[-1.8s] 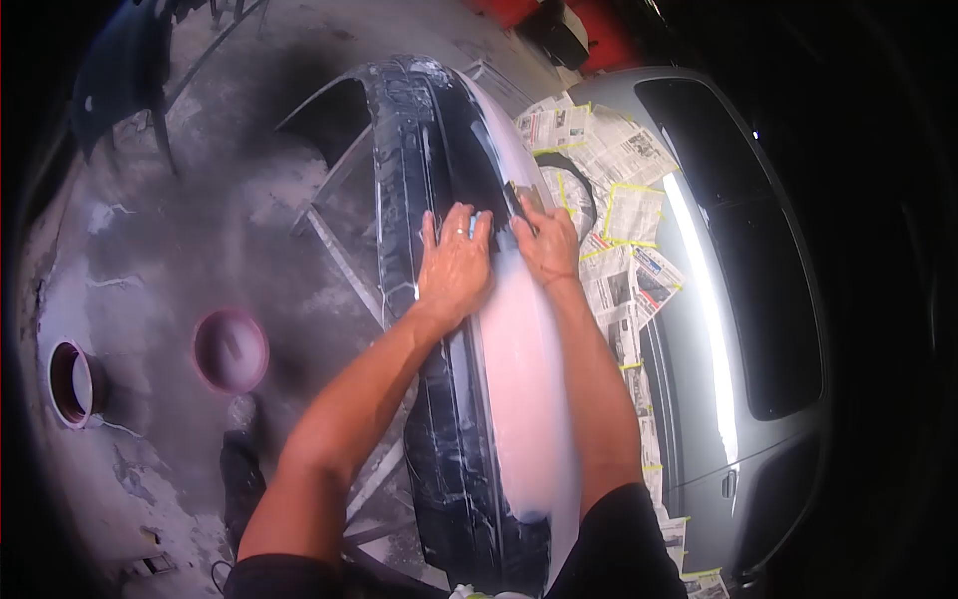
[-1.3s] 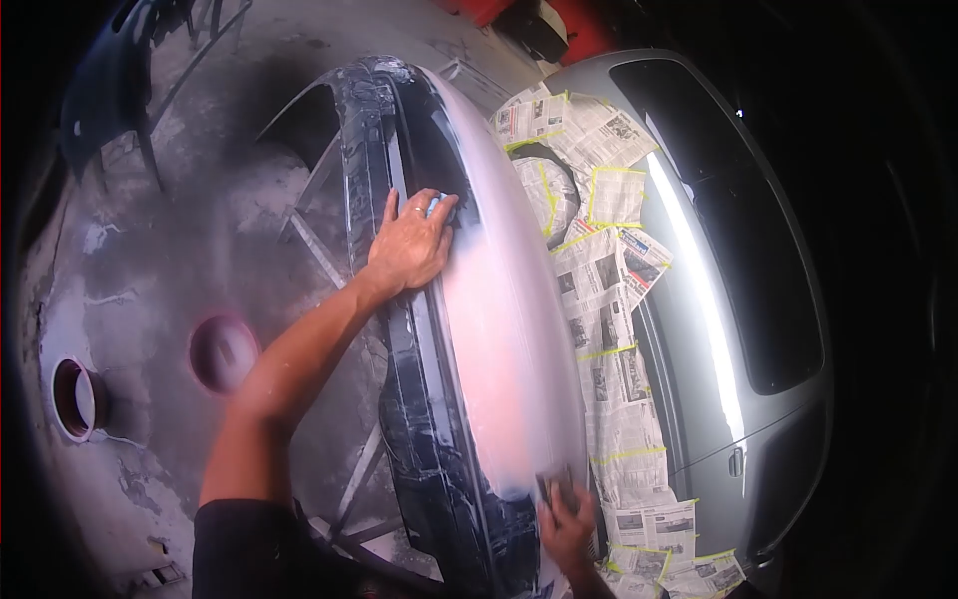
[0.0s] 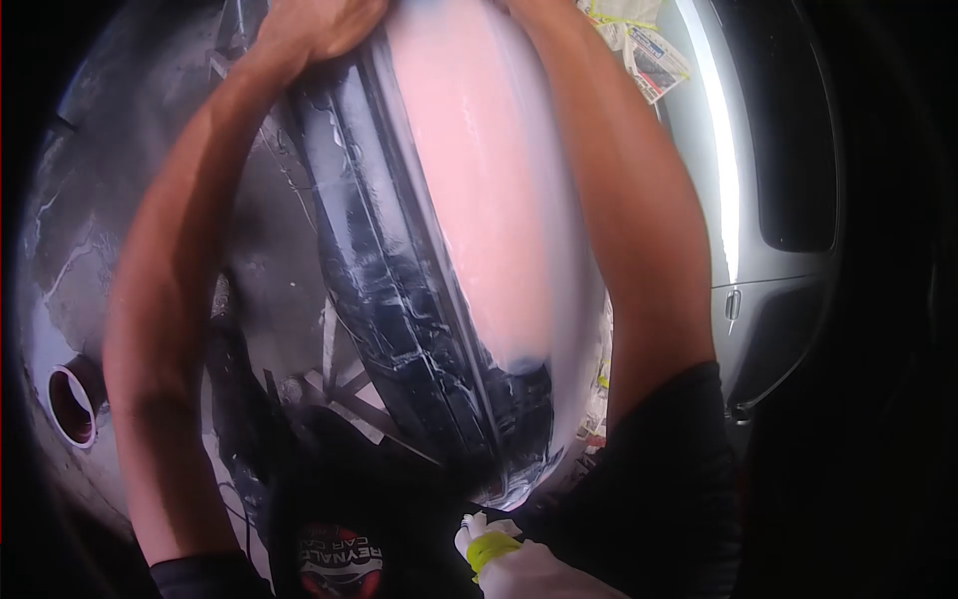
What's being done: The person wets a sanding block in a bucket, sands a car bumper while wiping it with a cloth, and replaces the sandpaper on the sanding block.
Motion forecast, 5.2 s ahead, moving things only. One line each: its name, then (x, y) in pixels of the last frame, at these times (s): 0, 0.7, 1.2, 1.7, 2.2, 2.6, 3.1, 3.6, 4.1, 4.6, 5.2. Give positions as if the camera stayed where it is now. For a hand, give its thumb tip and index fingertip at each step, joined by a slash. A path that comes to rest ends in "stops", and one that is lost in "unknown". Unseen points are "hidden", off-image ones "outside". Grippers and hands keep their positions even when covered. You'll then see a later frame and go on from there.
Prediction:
sanding block wrapped in sandpaper: (573, 347) (564, 438) (557, 137) (575, 374) (554, 211) (562, 464) (571, 205) (571, 412) (576, 271) (587, 340) hidden
left hand: outside (388, 30)/outside (393, 27)/outside (392, 38)/outside (392, 18)/outside (400, 17)/outside (390, 16)/outside (402, 17)/outside (389, 30)/outside (389, 42)/outside (396, 39)/outside
right hand: outside (546, 449)/(556, 438) (532, 187)/(552, 136) (551, 390)/(569, 368) (536, 246)/(553, 201) (542, 465)/(554, 455) (555, 253)/(570, 213) (551, 429)/(566, 413) (553, 302)/(575, 263) (562, 366)/(579, 338) unknown

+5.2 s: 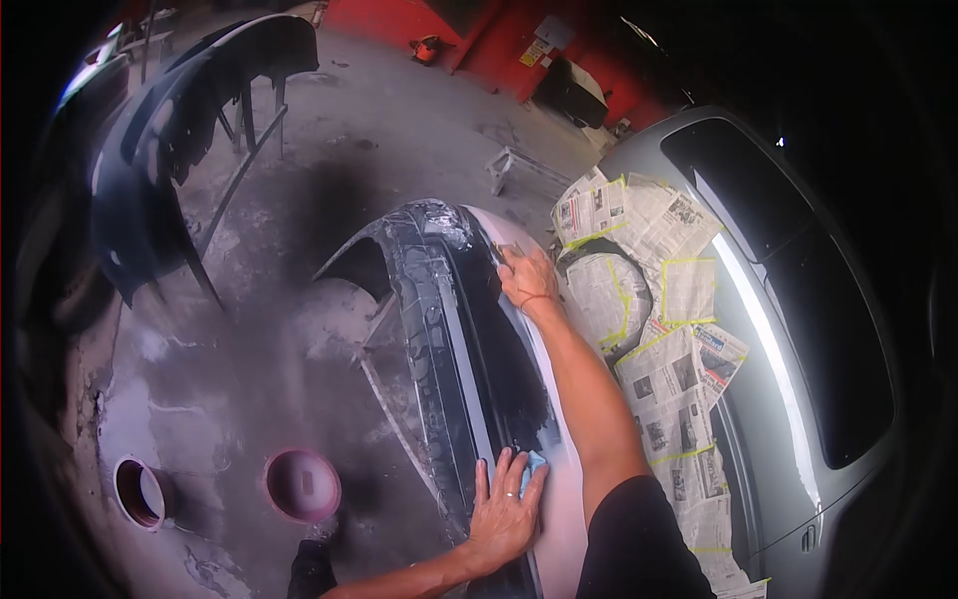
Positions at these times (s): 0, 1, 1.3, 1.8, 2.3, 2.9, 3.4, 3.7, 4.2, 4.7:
sanding block wrapped in sandpaper: (504, 258) (498, 244) (604, 533) (495, 231) (572, 399) (600, 538) (517, 308) (592, 486) (543, 339) (510, 251)
small light blue cloth: (530, 470) (468, 266) stops
left hand: (529, 500)/(541, 462) (473, 296)/(470, 263) (473, 298)/(473, 262) (471, 293)/(470, 260) (474, 295)/(472, 261) (473, 294)/(472, 260) (470, 292)/(469, 257) stops
right hand: (506, 275)/(508, 257) (498, 265)/(504, 247) (584, 539)/(598, 516) (497, 248)/(502, 232) (558, 420)/(564, 391) (581, 540)/(590, 515) (515, 332)/(518, 305) (575, 494)/(584, 465) (537, 366)/(541, 337) (510, 270)/(516, 251)

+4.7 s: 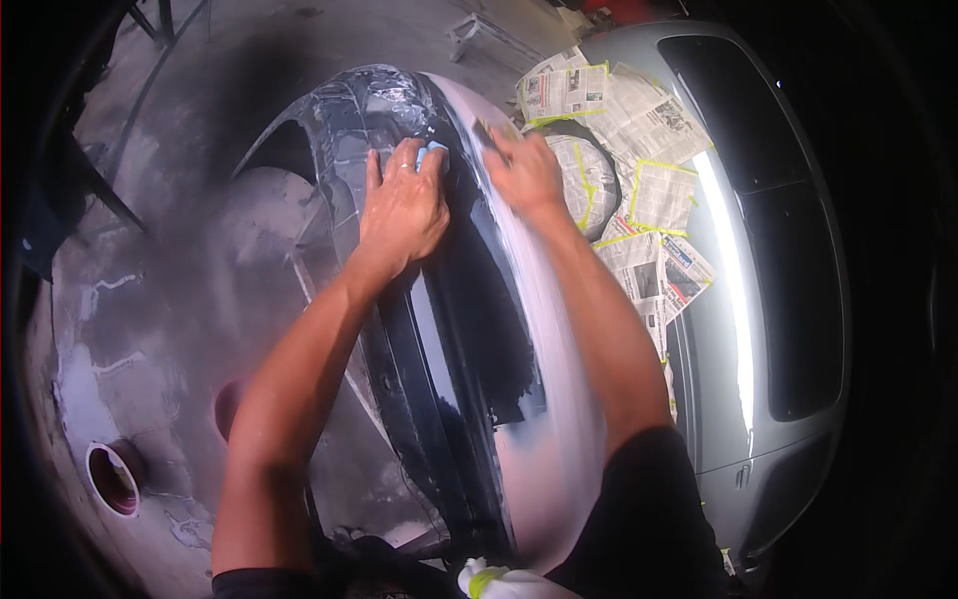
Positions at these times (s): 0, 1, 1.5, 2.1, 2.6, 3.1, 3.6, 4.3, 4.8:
sanding block wrapped in sandpaper: (491, 142) (525, 252) (485, 132) (553, 362) (569, 462) (469, 108) (583, 559) (603, 589) (637, 582)
small light blue cloth: (431, 156) (428, 155) (430, 152) (430, 154) (429, 157) (428, 157) (509, 287) (601, 449) (460, 103)
left hand: (430, 194)/(438, 148) (430, 198)/(433, 150) (432, 198)/(435, 146) (433, 199)/(439, 148) (431, 194)/(435, 147) (429, 187)/(432, 146) (428, 192)/(435, 145) (584, 465)/(604, 449) (471, 98)/(456, 86)
right hand: (489, 169)/(498, 143) (515, 290)/(522, 250) (479, 162)/(488, 137) (542, 388)/(549, 352) (550, 481)/(562, 454) (469, 136)/(474, 118) (562, 576)/(579, 562) (586, 592)/(612, 586) (624, 579)/(652, 570)

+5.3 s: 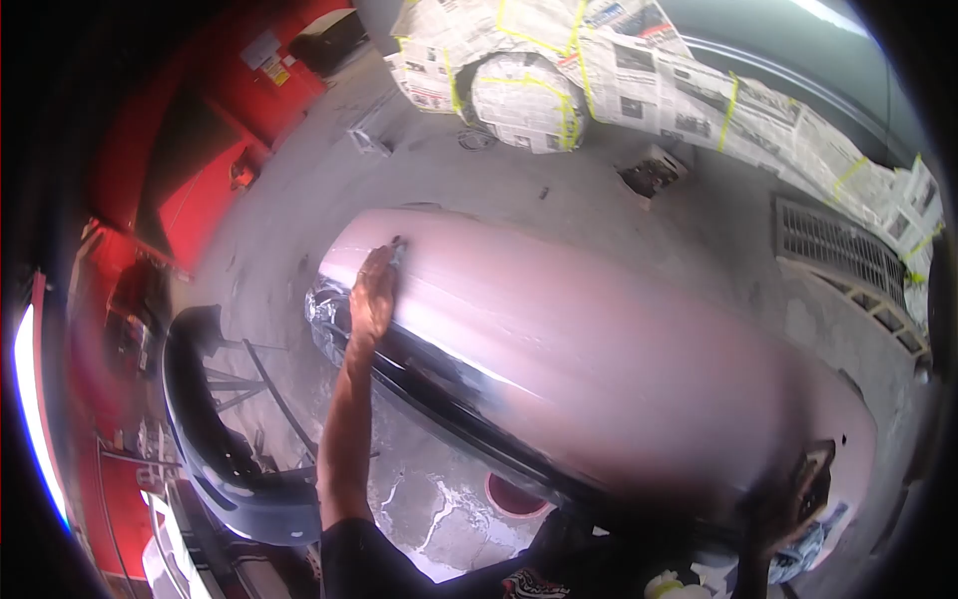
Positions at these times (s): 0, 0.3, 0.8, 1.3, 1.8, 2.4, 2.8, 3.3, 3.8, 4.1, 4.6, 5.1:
sanding block wrapped in sandpaper: (814, 476) (810, 466) hidden (854, 562) (778, 589) outside (495, 576) (490, 548) (508, 535) (522, 491) (531, 487) (540, 482)
small light blue cloth: (395, 252) (674, 375) (864, 492) (716, 569) (518, 588) (445, 585) (440, 544) (450, 490) (494, 499) (516, 479) hidden hidden
left hand: (385, 272)/(391, 253) (657, 399)/(676, 368) (847, 514)/(868, 490) (851, 525)/(856, 518) (515, 591)/(518, 575) outside/(460, 573) (468, 558)/(464, 544) (448, 481)/(452, 489) (494, 501)/(492, 500) (517, 480)/(517, 479) (536, 466)/(539, 466) (536, 470)/(539, 459)

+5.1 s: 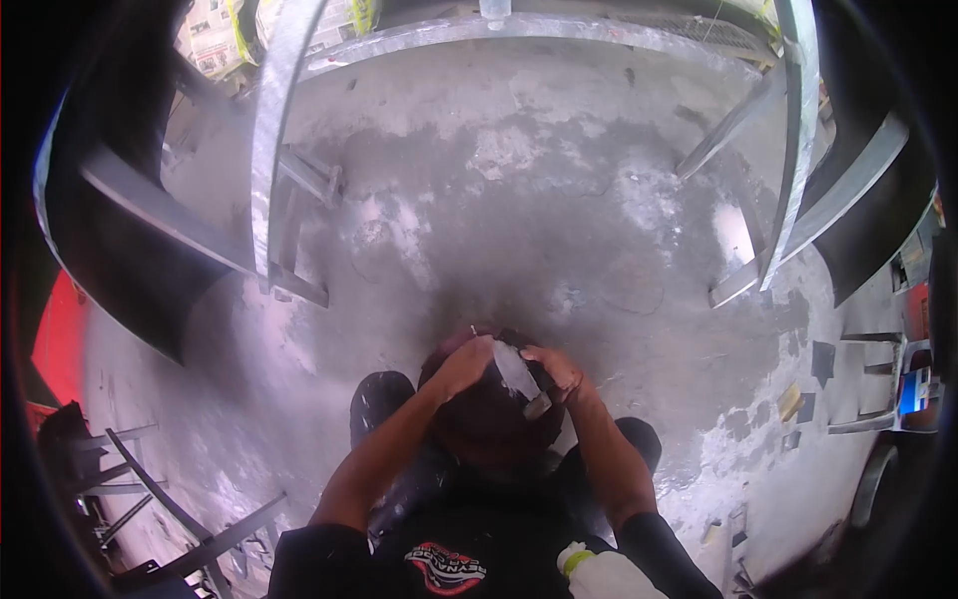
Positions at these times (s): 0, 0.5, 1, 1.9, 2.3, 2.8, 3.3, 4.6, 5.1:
sanding block wrapped in sandpaper: (518, 376) (521, 375) (528, 357) (539, 338) (520, 353) (521, 351) (507, 324) (502, 333) (509, 343)
left hand: (497, 352)/(489, 339) (508, 340)/(504, 326) (512, 349)/(512, 310) (491, 322)/(486, 298) (508, 338)/(503, 313) (502, 326)/(500, 306) (472, 305)/(498, 295) (470, 304)/(500, 309) (484, 311)/(517, 314)
right hand: (522, 350)/(510, 352) (526, 341)/(506, 341) (549, 323)/(510, 334) (550, 316)/(535, 317) (524, 335)/(513, 335) (530, 328)/(513, 329) (498, 353)/(508, 318) (499, 382)/(478, 358) (502, 352)/(517, 330)

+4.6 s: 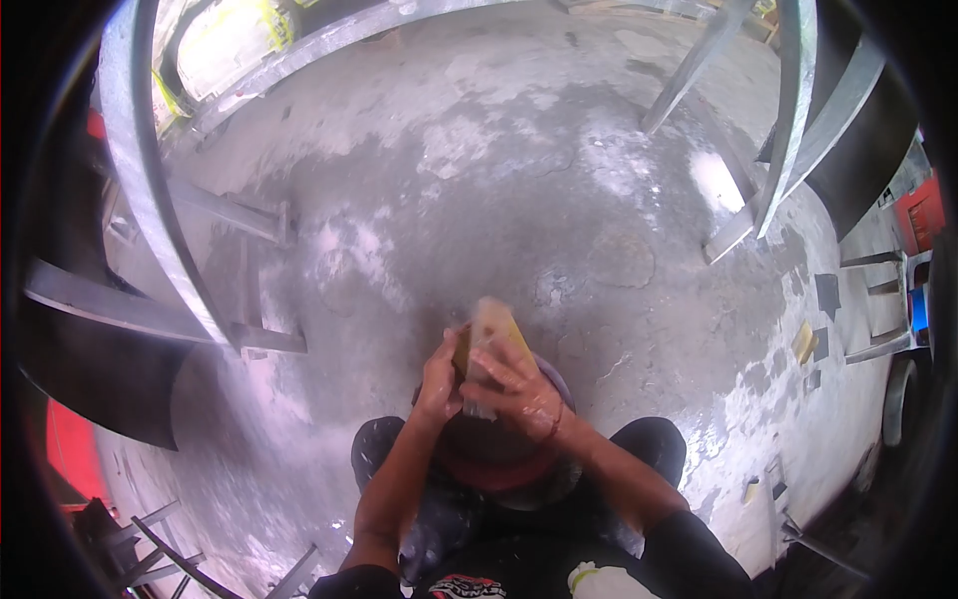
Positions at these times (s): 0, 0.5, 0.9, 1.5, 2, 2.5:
left hand: (446, 329)/(481, 325) (462, 334)/(500, 328) (454, 332)/(494, 320) (474, 346)/(488, 316) (488, 347)/(477, 311) (492, 355)/(488, 327)
right hand: (497, 408)/(467, 391) (493, 376)/(505, 347) (495, 377)/(508, 342) (502, 373)/(511, 336) (502, 369)/(501, 330) (500, 363)/(497, 330)

